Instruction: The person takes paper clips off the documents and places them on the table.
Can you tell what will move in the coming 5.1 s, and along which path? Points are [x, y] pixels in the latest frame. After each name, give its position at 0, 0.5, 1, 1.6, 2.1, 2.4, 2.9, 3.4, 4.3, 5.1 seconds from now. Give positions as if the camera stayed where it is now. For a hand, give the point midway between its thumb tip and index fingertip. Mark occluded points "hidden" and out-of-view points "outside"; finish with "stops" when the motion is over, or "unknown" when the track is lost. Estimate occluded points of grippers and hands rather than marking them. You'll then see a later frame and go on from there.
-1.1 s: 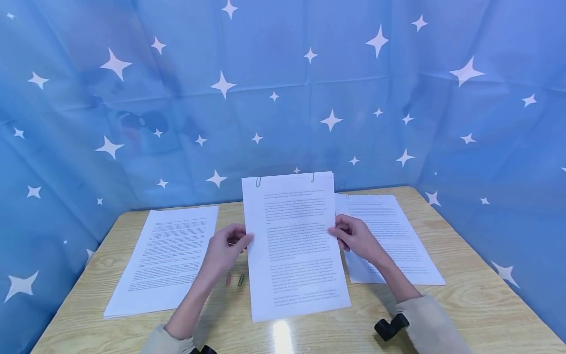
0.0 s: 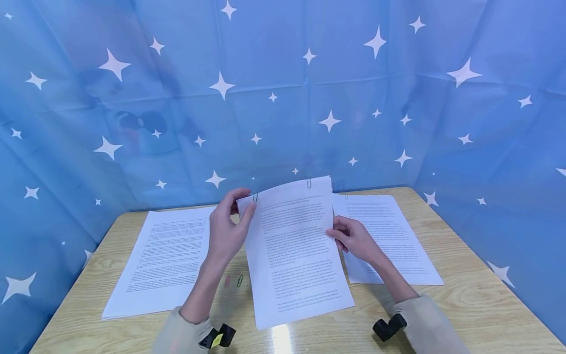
green paper clip: [256, 198] [253, 201] [248, 201] [226, 204] [224, 229] [221, 241] [219, 259] [218, 272] [219, 278] [219, 278]
left hand: [260, 198] [259, 201] [253, 198] [232, 201] [230, 223] [227, 234] [225, 254] [224, 270] [223, 263] [239, 233]

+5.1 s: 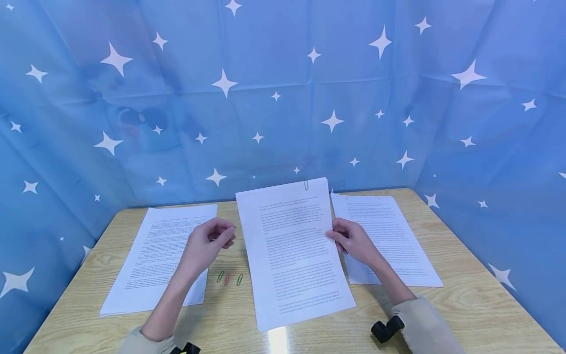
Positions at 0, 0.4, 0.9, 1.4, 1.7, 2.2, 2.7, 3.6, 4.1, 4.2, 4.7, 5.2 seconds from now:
green paper clip: [306, 185] [306, 185] [304, 187] [302, 189] [301, 191] [301, 194] [303, 198] [290, 207] [269, 218] [266, 222] [251, 236] [237, 253]
left hand: [241, 232] [255, 221] [271, 207] [289, 198] [298, 194] [308, 194] [310, 197] [295, 205] [275, 217] [271, 220] [257, 233] [243, 250]

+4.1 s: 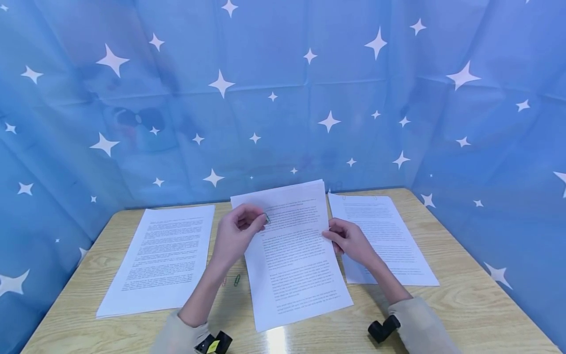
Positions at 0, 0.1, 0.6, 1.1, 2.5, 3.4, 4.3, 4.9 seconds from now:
stack of printed white pages: [288, 252] [289, 252] [288, 252] [288, 252] [288, 253] [288, 251] [284, 239] [285, 242]
green paper clip: [266, 218] [263, 222] [248, 236] [234, 254] [221, 265] stops
left hand: [272, 217] [268, 220] [254, 234] [240, 251] [224, 260] [251, 244] [251, 233] [253, 234]
right hand: [331, 235] [331, 236] [332, 235] [332, 236] [331, 236] [332, 233] [326, 223] [324, 228]

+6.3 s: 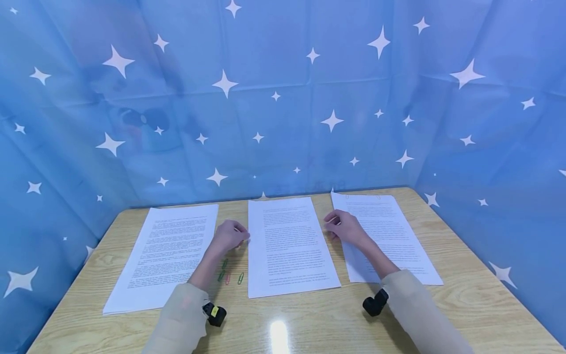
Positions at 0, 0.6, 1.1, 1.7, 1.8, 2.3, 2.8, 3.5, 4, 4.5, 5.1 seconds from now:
stack of printed white pages: [384, 236] [384, 236] [384, 236] [384, 236] [384, 236] [384, 236] [378, 236] [379, 223] [375, 225] [362, 222] [339, 221]
yellow paper clip: hidden hidden hidden hidden hidden hidden hidden [345, 195] [340, 181] [332, 164] [317, 156]
yellow paper clip: hidden hidden hidden hidden hidden hidden hidden [379, 185] [376, 174] [369, 162] [357, 157]
left hand: [253, 234] [265, 232] [287, 238] [310, 242] [313, 243] [332, 245] [347, 249] [356, 246] [349, 232] [334, 229] [306, 229]
right hand: [333, 224] [356, 222] [387, 227] [415, 233] [418, 233] [421, 243] [422, 239] [424, 230] [416, 226] [405, 221] [383, 222]

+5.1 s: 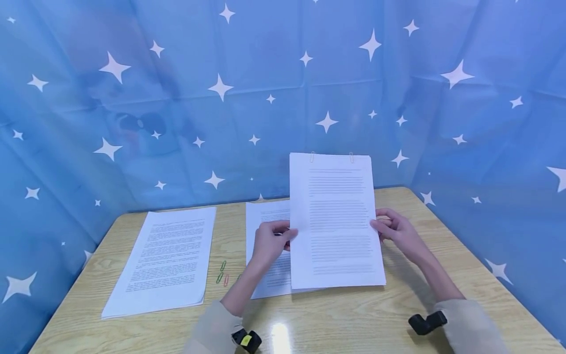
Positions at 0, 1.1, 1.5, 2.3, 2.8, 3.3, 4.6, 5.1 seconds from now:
stack of printed white pages: [334, 220] [297, 232] [294, 236] [294, 245] [295, 248] [294, 250] [296, 245] [296, 245]
yellow paper clip: [312, 157] [273, 169] [267, 175] [262, 190] [260, 194] [256, 190] [225, 229] [218, 249]
yellow paper clip: [351, 157] [317, 167] [311, 171] [308, 179] stops
left hand: [303, 229] [263, 247] [257, 227] [259, 191] [267, 191] [262, 187] [231, 219] [226, 242]
right hand: [378, 221] [340, 229] [337, 231] stops

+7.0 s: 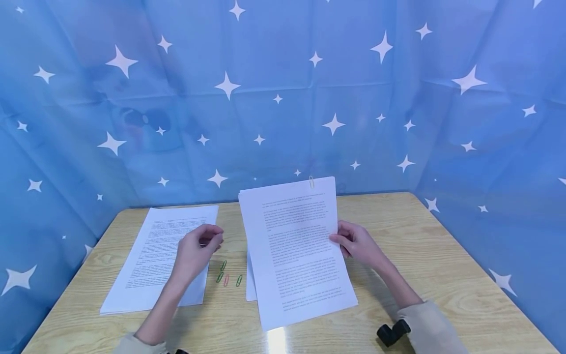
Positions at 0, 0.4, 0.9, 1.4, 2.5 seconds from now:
stack of printed white pages: [296, 250] [294, 252] [291, 256] [290, 260] [291, 264]
yellow paper clip: [311, 182] [309, 184] [303, 190] [304, 196] [301, 204]
left hand: [228, 235] [245, 224] [273, 211] [296, 203] [307, 204]

